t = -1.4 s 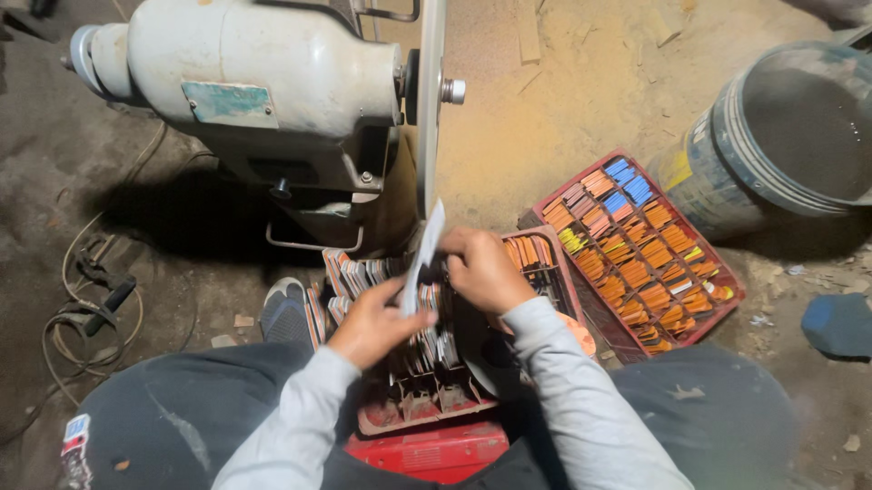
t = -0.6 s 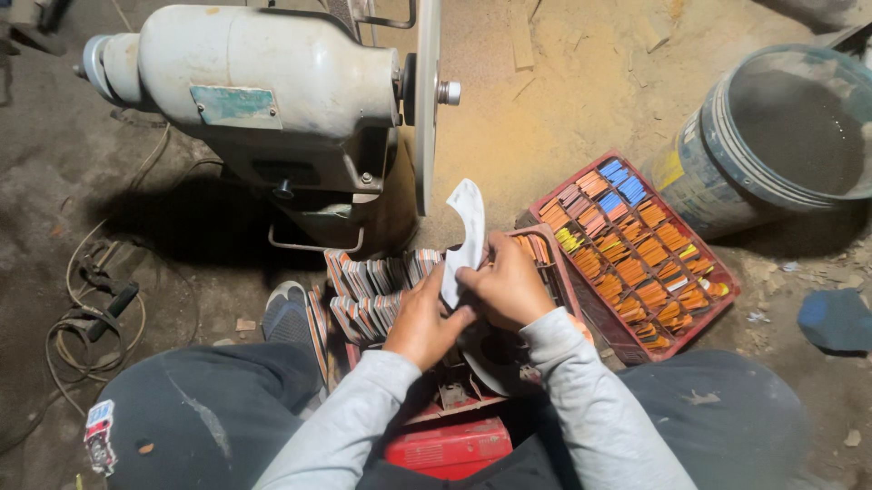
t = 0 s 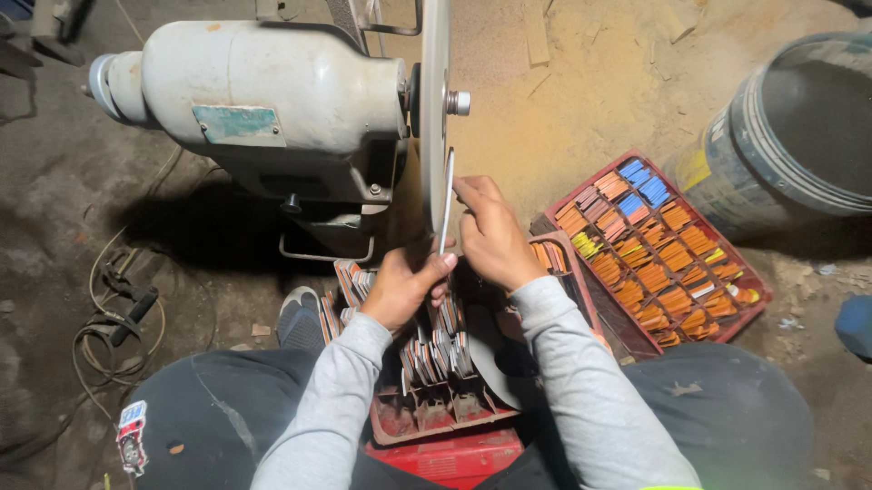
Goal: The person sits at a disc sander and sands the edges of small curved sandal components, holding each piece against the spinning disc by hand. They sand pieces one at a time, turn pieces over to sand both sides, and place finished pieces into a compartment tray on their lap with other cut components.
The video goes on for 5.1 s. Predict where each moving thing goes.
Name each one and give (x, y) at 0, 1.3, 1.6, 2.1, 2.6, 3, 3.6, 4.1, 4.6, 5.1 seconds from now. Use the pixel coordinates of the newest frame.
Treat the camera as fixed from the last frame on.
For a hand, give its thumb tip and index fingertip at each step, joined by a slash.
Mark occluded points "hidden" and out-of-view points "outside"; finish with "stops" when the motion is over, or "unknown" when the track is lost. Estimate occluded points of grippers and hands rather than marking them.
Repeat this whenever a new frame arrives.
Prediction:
curved grey-and-white sandal piece: (447, 211) (456, 305) (458, 292) (441, 223) (476, 326) (544, 304) (526, 320) (520, 319) (574, 327) (574, 327)
curved grey-and-white sandal piece: (485, 362) (485, 362) (485, 362) (485, 362) (485, 362) (485, 362) (485, 362) (485, 362) (473, 336) (477, 329)
left hand: (453, 257)/(456, 245) (406, 346)/(400, 303) (429, 344)/(421, 302) (447, 289)/(452, 265) (447, 364)/(466, 334) (447, 339)/(444, 307) (453, 350)/(450, 316) (451, 367)/(447, 319) (442, 358)/(435, 318) (458, 392)/(445, 331)
right hand: (475, 215)/(455, 178) (502, 308)/(484, 286) (491, 288)/(472, 255) (471, 223)/(448, 192) (524, 314)/(513, 282) (576, 314)/(575, 302) (551, 342)/(548, 306) (551, 319)/(543, 307) (484, 374)/(484, 367) (484, 368)/(491, 336)

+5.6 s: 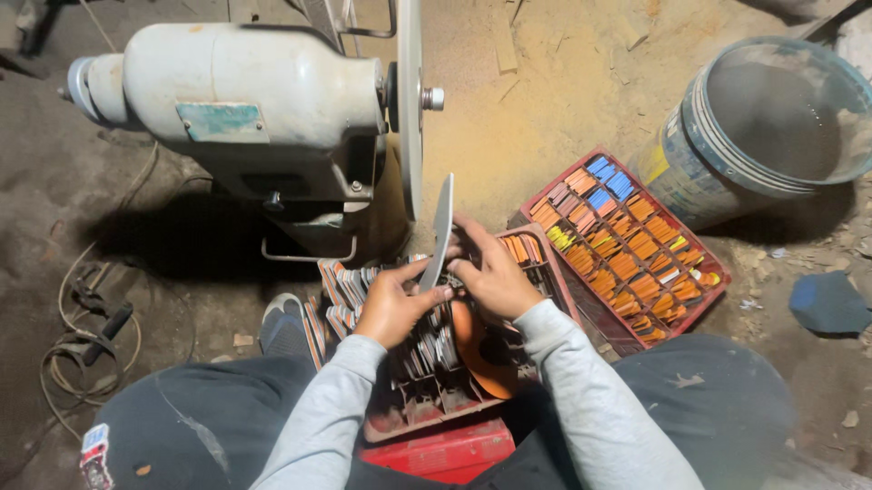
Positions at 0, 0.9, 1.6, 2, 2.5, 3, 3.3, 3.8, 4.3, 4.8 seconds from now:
curved grey-and-white sandal piece: (441, 234) (422, 215) (430, 226) (421, 213) (432, 265) (423, 191) (422, 208) (428, 260) (424, 191) (419, 229)
left hand: (448, 296)/(439, 267) (434, 271)/(434, 258) (442, 287)/(432, 258) (435, 273)/(431, 249) (427, 317)/(415, 284) (433, 240)/(428, 238) (429, 263)/(430, 251) (421, 312)/(406, 276) (433, 239)/(427, 239) (426, 292)/(426, 272)
right hand: (452, 265)/(447, 216) (445, 232)/(431, 188) (455, 233)/(436, 200) (445, 219)/(428, 183) (475, 251)/(445, 230) (444, 195)/(430, 148) (437, 217)/(426, 172) (461, 257)/(435, 239) (442, 194)/(428, 147) (432, 243)/(424, 205)

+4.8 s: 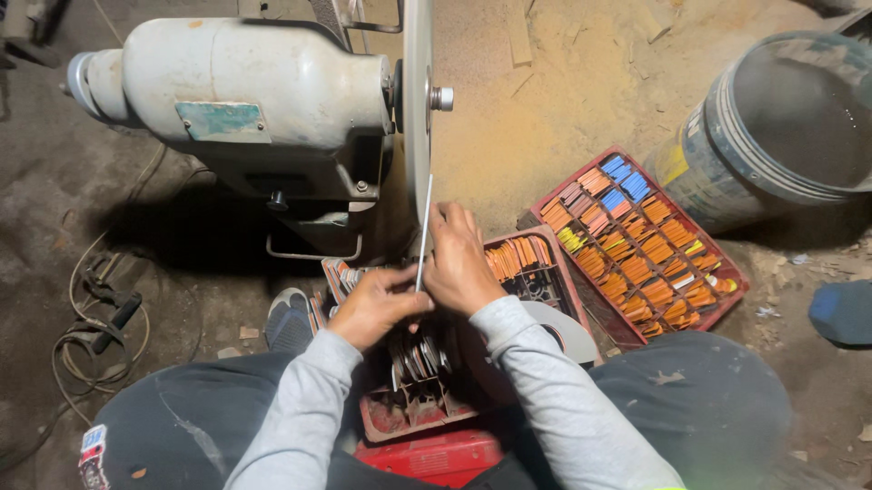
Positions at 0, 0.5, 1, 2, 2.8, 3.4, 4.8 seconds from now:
curved grey-and-white sandal piece: (424, 234) (434, 253) (427, 207) (433, 263) (487, 284) (429, 210) (427, 218)
left hand: (428, 304)/(429, 282) (437, 312)/(423, 275) (437, 270)/(436, 262) (397, 315)/(393, 271) (453, 323)/(447, 255) (454, 262)/(443, 241) (452, 273)/(442, 250)
right hand: (436, 252)/(428, 212) (459, 253)/(437, 222) (439, 221)/(432, 177) (464, 282)/(439, 254) (496, 271)/(488, 262) (466, 215)/(439, 183) (460, 217)/(437, 189)

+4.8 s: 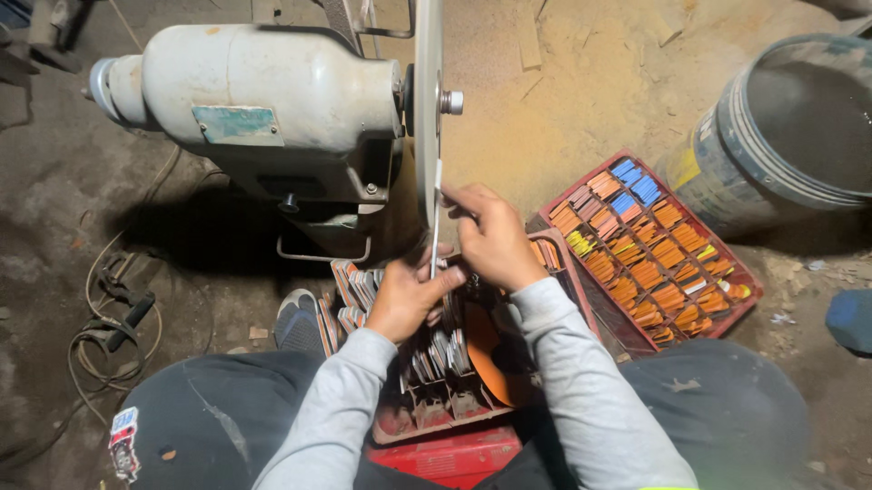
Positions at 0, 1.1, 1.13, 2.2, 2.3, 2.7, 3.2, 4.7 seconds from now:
curved grey-and-white sandal piece: (436, 220) (438, 256) (437, 254) (421, 276) (424, 276) (460, 291) (492, 280) (408, 316)
left hand: (460, 275)/(450, 252) (456, 310)/(422, 276) (458, 306)/(427, 272) (413, 334)/(384, 284) (408, 337)/(382, 284) (421, 326)/(413, 295) (441, 306)/(426, 282) (366, 361)/(374, 320)
right hand: (469, 219)/(446, 192) (467, 245)/(457, 234) (466, 240)/(456, 229) (470, 271)/(457, 267) (473, 275)/(461, 271) (512, 273)/(485, 259) (511, 296)/(512, 288) (468, 334)/(430, 309)

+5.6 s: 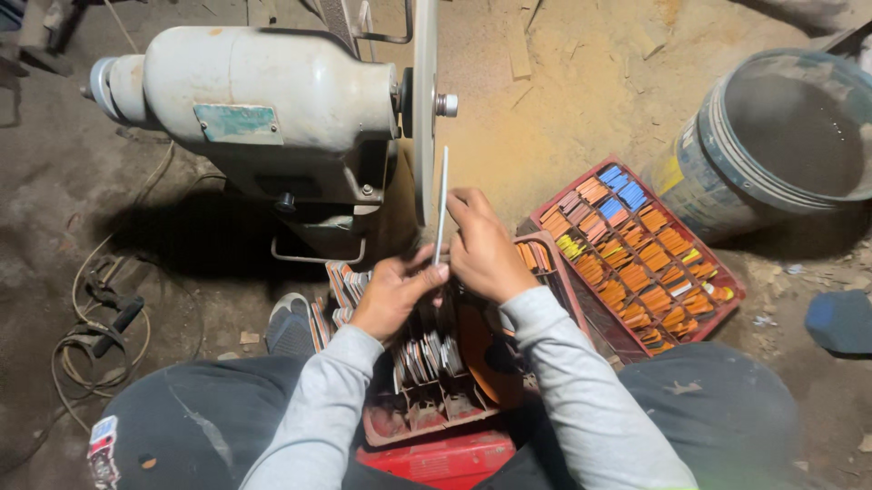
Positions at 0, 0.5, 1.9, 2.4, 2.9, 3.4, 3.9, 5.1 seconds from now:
curved grey-and-white sandal piece: (441, 207) (430, 222) (509, 318) (544, 324) hidden hidden hidden hidden
curved orange sandal piece: (474, 359) (474, 359) (474, 359) (474, 339) (495, 334) (458, 238) (433, 195) (433, 206)
left hand: (444, 271)/(449, 253) (429, 286)/(441, 274) (452, 370)/(451, 335) (449, 368)/(446, 332) (463, 350)/(452, 301) (464, 294)/(463, 273) (442, 246)/(439, 243) (438, 259)/(439, 254)
right hand: (465, 234)/(444, 193) (446, 254)/(433, 217) (527, 333)/(534, 327) (499, 389)/(496, 365) (533, 320)/(537, 317) (469, 226)/(468, 205) (455, 206)/(437, 172) (456, 220)/(437, 173)

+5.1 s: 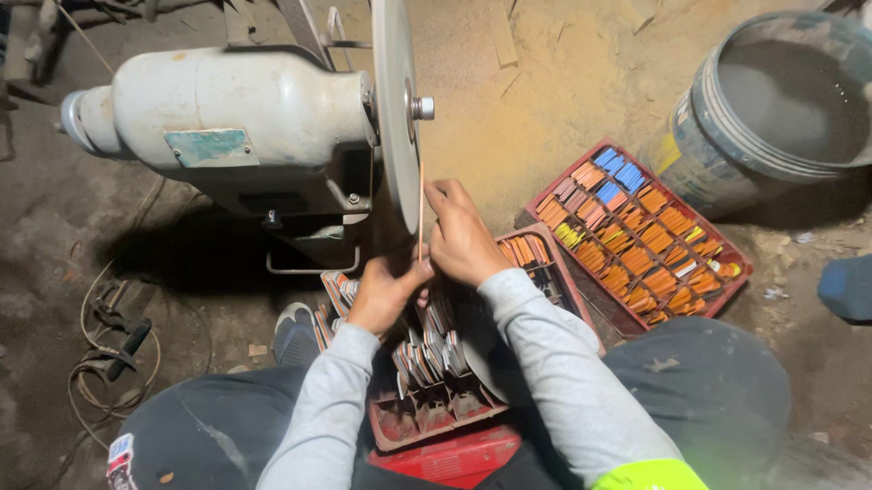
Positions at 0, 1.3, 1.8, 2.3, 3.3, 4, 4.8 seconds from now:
curved orange sandal piece: (421, 212) (430, 256) (418, 214) (428, 282) (430, 267) (419, 277) (417, 226)
left hand: (432, 266)/(433, 260) (442, 305)/(432, 278) (429, 268)/(430, 267) (412, 329)/(391, 292) (430, 316)/(411, 288) (437, 339)/(439, 312) (432, 282)/(433, 273)
right hand: (446, 224)/(423, 178) (457, 250)/(432, 215) (437, 226)/(421, 176) (467, 279)/(438, 257) (463, 263)/(435, 233) (443, 284)/(420, 237) (444, 229)/(419, 185)

